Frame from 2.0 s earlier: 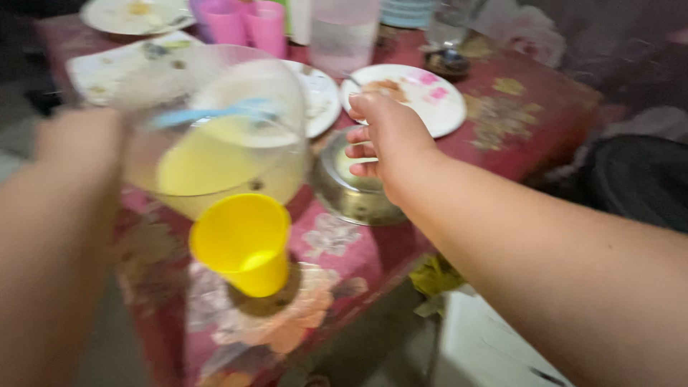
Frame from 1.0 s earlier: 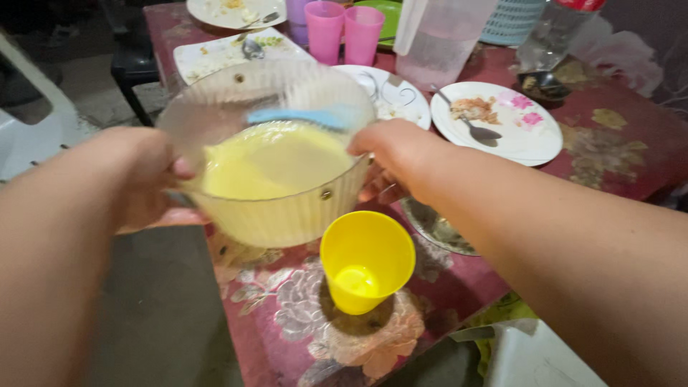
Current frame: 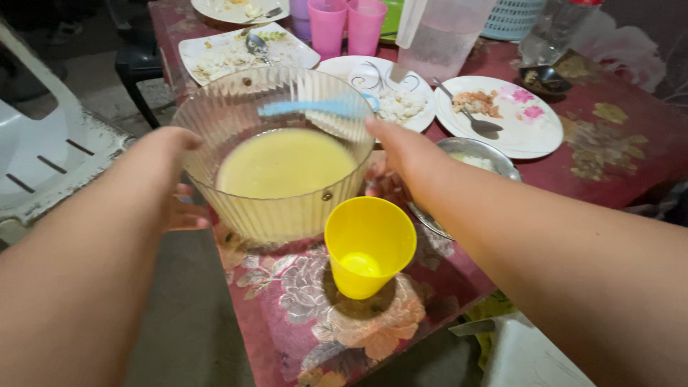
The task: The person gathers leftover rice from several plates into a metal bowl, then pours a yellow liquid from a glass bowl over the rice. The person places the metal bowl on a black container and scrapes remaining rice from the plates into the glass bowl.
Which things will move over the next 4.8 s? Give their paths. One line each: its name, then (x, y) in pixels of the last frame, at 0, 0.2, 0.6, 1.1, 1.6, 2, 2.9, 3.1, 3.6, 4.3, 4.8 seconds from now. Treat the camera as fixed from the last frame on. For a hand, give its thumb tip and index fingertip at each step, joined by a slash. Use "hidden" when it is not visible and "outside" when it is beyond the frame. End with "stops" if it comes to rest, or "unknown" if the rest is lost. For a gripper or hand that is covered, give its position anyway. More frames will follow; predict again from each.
ribbed glass bowl: (276, 154) (336, 170) stops
metal bowl: (468, 177) (468, 177) (468, 177) (468, 177) (472, 185) (488, 195) (421, 74) (391, 77) (400, 99) (454, 111) (527, 137)
left hand: (197, 141)/(179, 159) (179, 106)/(132, 116) (353, 40)/(328, 3) (420, 166)/(409, 155) (421, 174)/(411, 169) (428, 179)/(416, 178) (316, 23)/(329, 46) (303, 15)/(321, 40) outside outside outside/(475, 16)
right hand: (371, 122)/(364, 146) (417, 103)/(410, 106) (529, 146)/(537, 147) (512, 173)/(500, 186) (514, 171)/(503, 189) (519, 186)/(483, 183) (499, 42)/(467, 40) (469, 44)/(440, 42) (427, 89)/(402, 86) (504, 105)/(472, 96) (572, 149)/(534, 144)

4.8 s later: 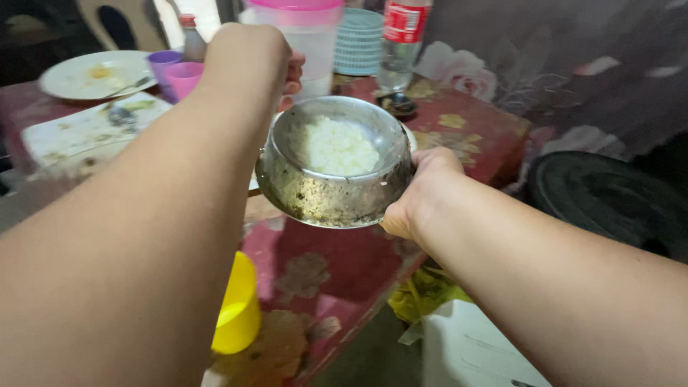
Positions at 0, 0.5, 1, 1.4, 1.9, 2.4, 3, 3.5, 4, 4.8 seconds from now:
metal bowl: (335, 161) (461, 173) (582, 192) (630, 200) (635, 220) (633, 236) (624, 215) (628, 203) stops
left hand: (289, 51)/(303, 64) (449, 99)/(449, 96) (538, 137)/(535, 138) (582, 162)/(578, 166) (594, 189)/(589, 195) (574, 215)/(571, 219) (557, 216)/(557, 222) (554, 157)/(549, 164) (450, 116)/(449, 126) (334, 144)/(333, 150)
right hand: (405, 158)/(383, 159) (533, 175)/(499, 176) (666, 216)/(628, 202) outside/(681, 225) outside/(679, 245) outside/(676, 265) (657, 228)/(659, 240) (613, 179)/(607, 181) (500, 124)/(491, 131) (411, 156)/(404, 166)

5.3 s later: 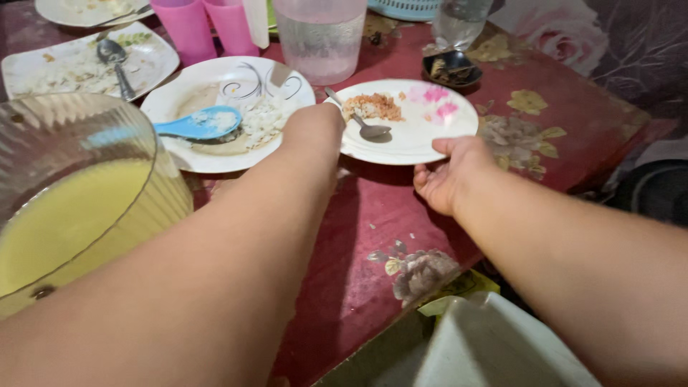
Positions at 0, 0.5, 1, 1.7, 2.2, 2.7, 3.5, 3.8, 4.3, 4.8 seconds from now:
round plate with pink flowers: (400, 121) (438, 178) (389, 128) (155, 201) (158, 128) (198, 88) (184, 95) (188, 98) (286, 82) (388, 196)
metal spoon: (358, 120) (412, 190) (351, 136) (103, 215) (4, 145) outside outside (3, 101) outside (38, 94)
left hand: (339, 116)/(340, 122) (356, 144)/(350, 131) (229, 108)/(247, 99) outside/(25, 222) outside/(42, 189) outside outside/(57, 135) outside/(43, 171) outside/(13, 281) outside/(27, 197)
right hand: (437, 143)/(430, 141) (537, 178)/(505, 169) (560, 85)/(496, 83) (332, 137)/(290, 127) (318, 6)/(307, 38) outside/(325, 7) outside/(275, 41) outside/(306, 25) outside/(389, 13) (647, 170)/(576, 127)

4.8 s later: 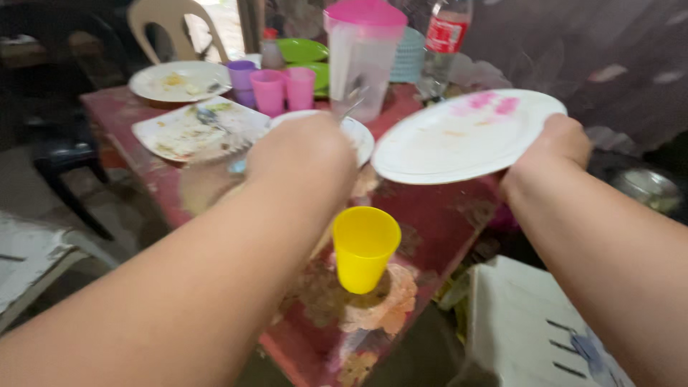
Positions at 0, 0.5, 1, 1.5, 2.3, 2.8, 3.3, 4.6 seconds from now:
round plate with pink flowers: (468, 137) (444, 192) (425, 206) stops
metal spoon: (349, 104) (380, 160) (402, 201) (402, 201) (402, 201) (402, 201) (402, 201) hidden
square floral plate: (199, 129) (199, 129) (199, 129) (199, 129) (191, 126) (176, 129) (278, 97) (354, 155)
metal spoon with patterned handle: (213, 121) (213, 121) (213, 121) (213, 121) (213, 121) (213, 121) (213, 121) (371, 138)
left hand: (332, 155)/(328, 151) (439, 175)/(431, 177) (419, 154)/(413, 157) (236, 116)/(242, 123) (168, 148)/(177, 148) (111, 139)/(124, 133) (191, 92)/(220, 98) (325, 175)/(315, 175)
right hand: (555, 103)/(530, 98) (478, 201)/(463, 201) (441, 126)/(431, 137) (290, 72)/(293, 85) (263, 74)/(264, 85) (271, 65)/(274, 77) (358, 77)/(326, 88) (438, 129)/(406, 123)

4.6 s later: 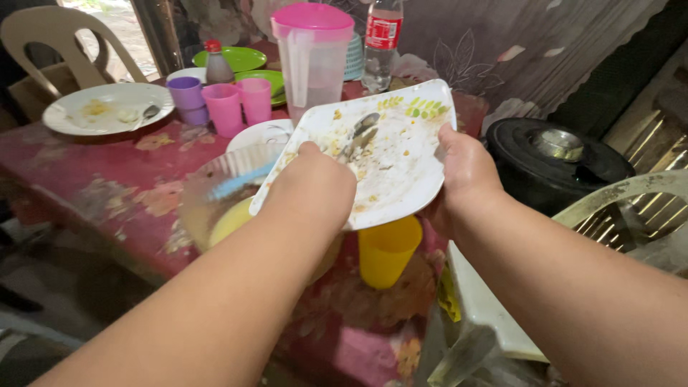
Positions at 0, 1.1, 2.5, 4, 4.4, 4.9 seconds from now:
square floral plate: (365, 156) (353, 162) (376, 114) (354, 112) (370, 106) (397, 82)
metal spoon with patterned handle: (357, 138) (289, 140) (292, 160) (355, 63) (357, 56) (346, 125)
left hand: (347, 179)/(332, 181) (289, 180)/(286, 166) (307, 211)/(298, 207) (316, 102)/(316, 102) (328, 106)/(327, 107) (331, 175)/(332, 168)
right hand: (440, 122)/(405, 121) (428, 116)/(408, 125) (455, 82)/(427, 85) (420, 83)/(389, 93) (437, 78)/(411, 99) (476, 58)/(447, 52)

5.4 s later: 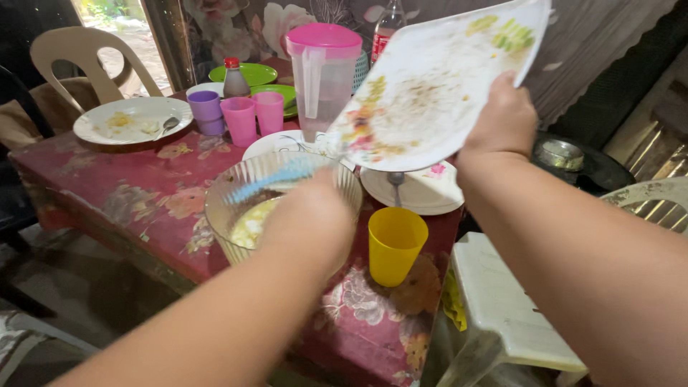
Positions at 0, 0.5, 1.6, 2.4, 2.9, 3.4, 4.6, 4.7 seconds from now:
metal spoon: (396, 187) (396, 187) (396, 187) (396, 202) (404, 163) (395, 175) hidden hidden
square floral plate: (435, 91) (480, 171) (481, 191) (419, 191) (400, 189) (399, 180) stops
metal spoon with patterned handle: (337, 153) (423, 100) (400, 185) stops
white plate with black swirls: (288, 151) (288, 151) (288, 151) (288, 151) (288, 151) (288, 151) (291, 173) (283, 172)
left hand: (331, 200)/(331, 187) (412, 143)/(410, 130) (400, 217)/(388, 215) (374, 191)/(367, 202) (378, 189)/(374, 186) (271, 152)/(265, 155) (249, 173)/(257, 177) (238, 173)/(249, 178)
right hand: (512, 75)/(485, 75) (540, 169)/(516, 166) (548, 192)/(524, 188) (462, 193)/(456, 195) (445, 192)/(447, 186) (380, 127)/(378, 127) (367, 149)/(363, 151) (365, 145)/(361, 146)

